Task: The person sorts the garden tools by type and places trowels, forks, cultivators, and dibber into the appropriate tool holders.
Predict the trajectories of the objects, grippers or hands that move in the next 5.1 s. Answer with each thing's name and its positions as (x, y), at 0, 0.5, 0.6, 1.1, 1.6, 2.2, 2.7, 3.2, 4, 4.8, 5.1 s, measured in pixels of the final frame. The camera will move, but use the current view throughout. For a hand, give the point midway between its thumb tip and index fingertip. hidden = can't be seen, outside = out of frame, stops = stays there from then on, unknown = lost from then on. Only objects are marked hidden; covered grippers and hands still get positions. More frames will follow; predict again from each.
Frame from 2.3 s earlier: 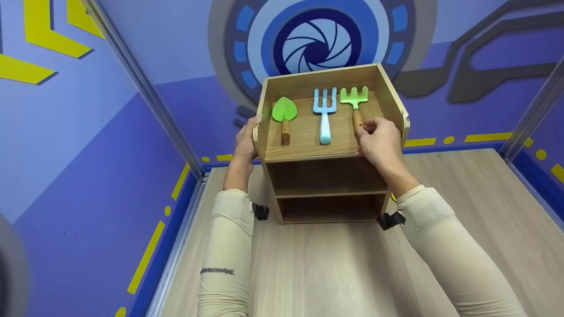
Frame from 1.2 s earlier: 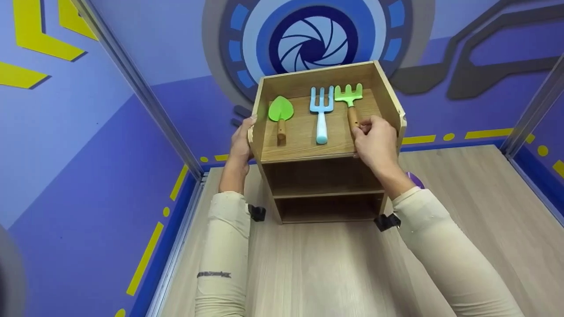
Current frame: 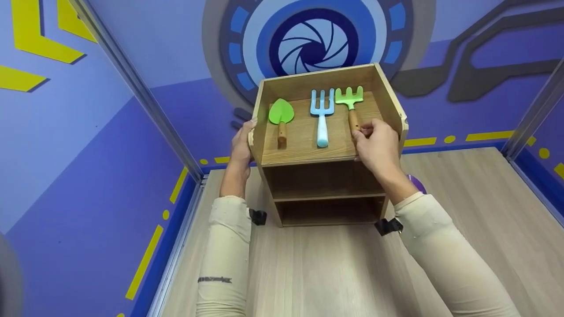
purple trowel with pink handle: (420, 188) (420, 188) (420, 188) (420, 188) (420, 188) (420, 188) (420, 188) (420, 188) (420, 188) (422, 200) (423, 204)
right hand: (358, 134) (358, 134) (358, 133) (359, 134) (371, 149) (391, 177) (411, 193) (428, 208) (426, 221) unknown

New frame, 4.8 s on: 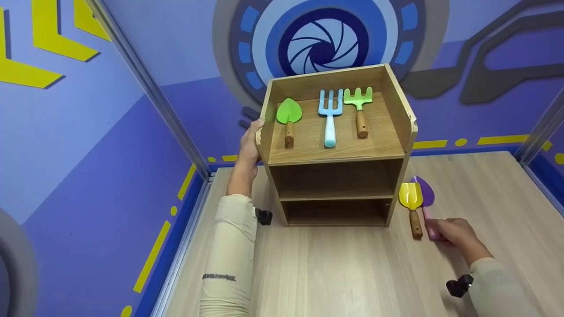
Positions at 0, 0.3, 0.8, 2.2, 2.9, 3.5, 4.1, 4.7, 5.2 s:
purple trowel with pink handle: (428, 208) (428, 207) (429, 208) (428, 210) (430, 195) (427, 182) (424, 167) (424, 153) (429, 144)

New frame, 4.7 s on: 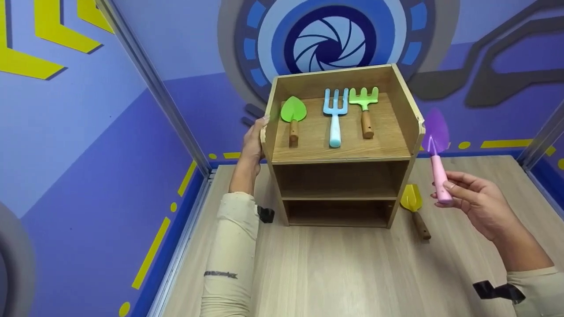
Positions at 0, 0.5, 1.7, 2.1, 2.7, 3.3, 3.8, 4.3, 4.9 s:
purple trowel with pink handle: (435, 156) (442, 146) (427, 145) (408, 150) (374, 172) (351, 190) (341, 204) (337, 207) (328, 202)
right hand: (443, 183) (449, 177) (438, 179) (421, 183) (391, 202) (369, 216) (360, 227) (353, 228) (340, 220)

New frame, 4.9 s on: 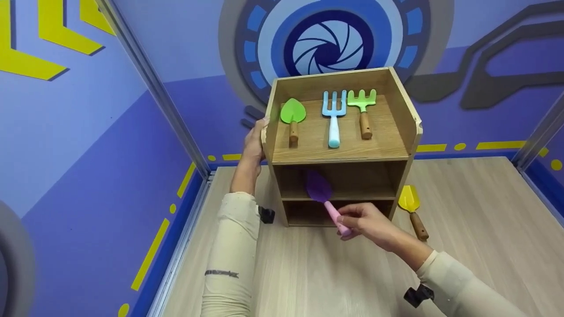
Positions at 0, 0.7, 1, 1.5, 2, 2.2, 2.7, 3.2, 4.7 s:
purple trowel with pink handle: (327, 202) (324, 198) (322, 196) (320, 194) (318, 190) (318, 187) (317, 186) (316, 185) (313, 174)
right hand: (339, 220) (330, 217) (328, 214) (325, 212) (324, 207) (323, 205) (322, 206) (321, 207) (316, 198)

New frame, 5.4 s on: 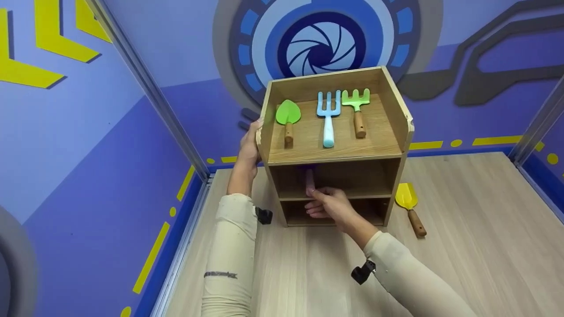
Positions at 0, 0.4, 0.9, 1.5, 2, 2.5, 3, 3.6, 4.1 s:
right hand: (311, 196) (312, 196) (322, 195) (353, 204) (382, 208) (407, 214) (425, 219) (429, 222) (416, 220)

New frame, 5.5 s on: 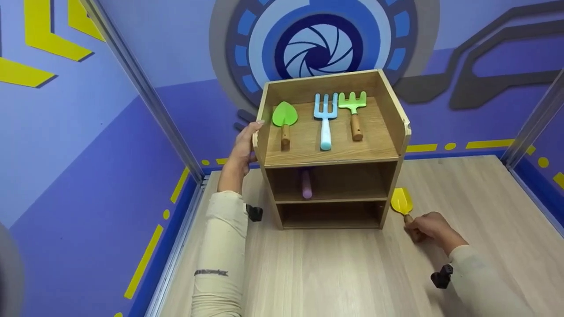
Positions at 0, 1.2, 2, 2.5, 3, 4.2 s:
yellow shovel with wooden handle: (406, 215) (406, 214) (409, 214) (410, 214) (410, 214) (414, 195)
right hand: (411, 229) (411, 228) (412, 226) (409, 226) (408, 225) (413, 208)

